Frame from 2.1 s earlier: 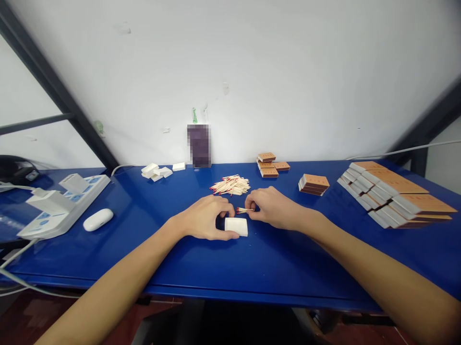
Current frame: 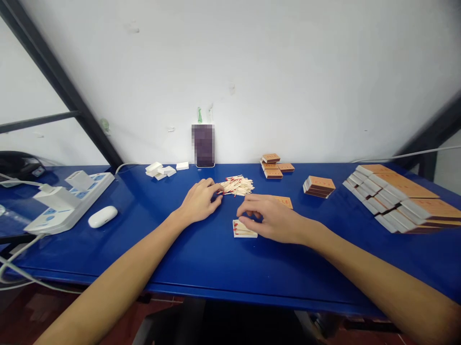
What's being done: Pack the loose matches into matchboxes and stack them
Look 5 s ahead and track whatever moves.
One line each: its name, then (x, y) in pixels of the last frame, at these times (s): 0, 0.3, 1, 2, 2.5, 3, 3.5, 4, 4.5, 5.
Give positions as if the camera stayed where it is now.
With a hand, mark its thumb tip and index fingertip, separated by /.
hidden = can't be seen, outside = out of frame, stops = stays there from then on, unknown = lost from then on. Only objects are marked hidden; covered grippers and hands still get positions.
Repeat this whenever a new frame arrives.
small bunch of red-tipped matches: hidden hidden hidden (237, 214) (236, 215) (239, 212) (237, 211) (241, 213) (243, 211) (241, 229)
left hand: (221, 196)/(223, 192) (225, 195)/(222, 190) (226, 193)/(224, 194) (222, 195)/(221, 196) (222, 192)/(221, 194) (225, 201)/(230, 200) (236, 206)/(236, 211) (240, 213)/(238, 213) (234, 199)/(238, 201) (224, 200)/(220, 198)
right hand: (242, 218)/(240, 222) (240, 236)/(234, 234) (236, 233)/(237, 235) (241, 215)/(238, 214) (241, 213)/(240, 217) (245, 213)/(243, 211) (241, 211)/(241, 214) (243, 213)/(245, 215) (250, 214)/(252, 217) (252, 235)/(254, 237)

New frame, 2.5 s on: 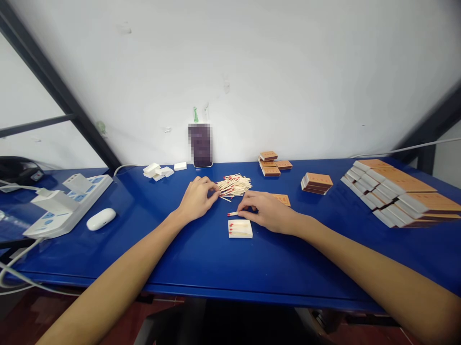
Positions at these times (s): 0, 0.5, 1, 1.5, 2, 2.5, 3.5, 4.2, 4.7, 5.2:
small bunch of red-tipped matches: (234, 214) (236, 211) (235, 210) (238, 212) (241, 210) (239, 228) (236, 228) hidden hidden hidden
left hand: (219, 191)/(218, 193) (223, 200)/(228, 199) (234, 206)/(234, 210) (238, 212)/(236, 212) (232, 198)/(235, 200) (221, 200)/(218, 198) (210, 196)/(208, 198) (213, 206)/(213, 207) (227, 201)/(230, 202) (227, 195)/(225, 196)
right hand: (239, 212)/(238, 216) (243, 211)/(240, 209) (239, 210)/(239, 213) (241, 211)/(243, 214) (248, 213)/(250, 216) (250, 234)/(251, 235) (249, 221)/(247, 226) (248, 224)/(252, 228) (240, 214)/(243, 220) (236, 204)/(234, 205)

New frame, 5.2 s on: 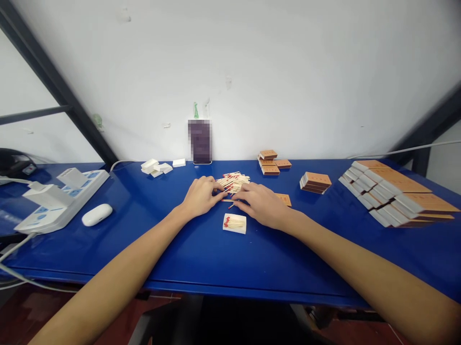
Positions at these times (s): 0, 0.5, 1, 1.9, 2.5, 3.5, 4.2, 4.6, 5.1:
left hand: (226, 193)/(225, 193) (212, 195)/(211, 198) (232, 201)/(233, 208) (230, 195)/(230, 196) (231, 201)/(234, 202) (223, 200)/(232, 199) (225, 199)/(230, 203) (231, 202)/(233, 207) (236, 204)/(238, 206)
right hand: (235, 202)/(234, 203) (243, 207)/(244, 210) (237, 207)/(240, 209) (239, 207)/(240, 210) (243, 199)/(240, 205) (247, 197)/(244, 199) (242, 203)/(242, 203) (237, 209)/(239, 210) (240, 207)/(240, 207)

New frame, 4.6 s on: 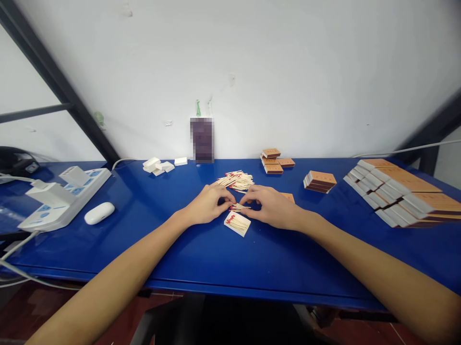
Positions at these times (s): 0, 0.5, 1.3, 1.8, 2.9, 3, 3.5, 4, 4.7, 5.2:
small bunch of red-tipped matches: (237, 208) (243, 204) (242, 204) (238, 217) (250, 213) (253, 215) (252, 212) (253, 208) (242, 219) (246, 220)
left hand: (233, 201)/(235, 206) (238, 202)/(240, 205) (238, 235)/(230, 216) (244, 234)/(233, 217) (246, 241)/(237, 220) (245, 242)/(235, 221) (243, 243)/(235, 223) (245, 239)/(237, 220) (248, 239)/(234, 219) (237, 219)/(233, 218)
right hand: (240, 208)/(241, 209) (242, 206)/(242, 206) (251, 205)/(252, 210) (239, 221)/(243, 226) (250, 218)/(255, 215) (258, 222)/(259, 217) (260, 217)/(259, 216) (260, 215)/(261, 215) (244, 220)/(246, 221) (257, 221)/(266, 226)

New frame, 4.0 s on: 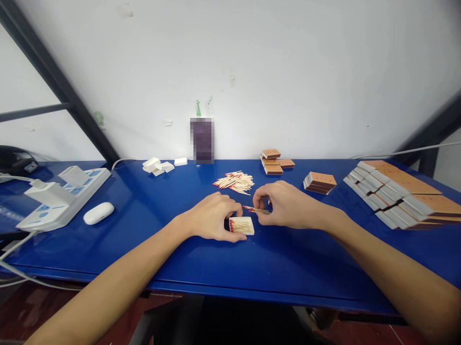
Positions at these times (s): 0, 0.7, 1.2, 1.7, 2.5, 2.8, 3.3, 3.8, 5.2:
white matchbox tray: (241, 226) (243, 224) (246, 222) (247, 220) (244, 216) (240, 217) (235, 226) stops
small bunch of red-tipped matches: (253, 209) (242, 220) (246, 221) (247, 218) hidden hidden hidden hidden hidden
left hand: (245, 240)/(237, 221) (248, 240)/(234, 220) (237, 220)/(233, 219) (242, 216)/(238, 219) (236, 215)/(240, 217) (232, 206)/(236, 209) (220, 189)/(220, 187) (221, 190)/(223, 185) (226, 196)/(232, 189)
right hand: (261, 217)/(261, 216) (244, 221)/(246, 222) (257, 222)/(266, 228) (260, 214)/(268, 221) (255, 223)/(252, 219) (249, 227)/(237, 217) (242, 204)/(234, 198) (245, 198)/(237, 193) (244, 199)/(241, 197)

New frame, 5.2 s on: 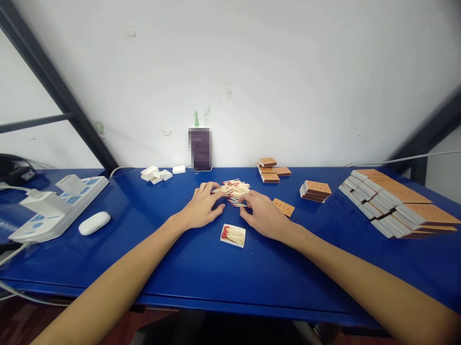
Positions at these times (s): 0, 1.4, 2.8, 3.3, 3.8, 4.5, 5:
small bunch of red-tipped matches: (237, 203) (239, 214) (239, 212) (241, 216) (242, 219) (233, 233) (235, 234)
left hand: (223, 205)/(230, 197) (225, 207)/(232, 196) (223, 204)/(225, 203) (224, 206)/(221, 211) (227, 205)/(234, 208) (233, 247)/(233, 232) (226, 241)/(222, 226)
right hand: (242, 208)/(239, 206) (245, 201)/(237, 199) (247, 208)/(246, 213) (245, 220)/(247, 220) (248, 222)/(249, 225) (232, 235)/(238, 240) (243, 217)/(234, 219)

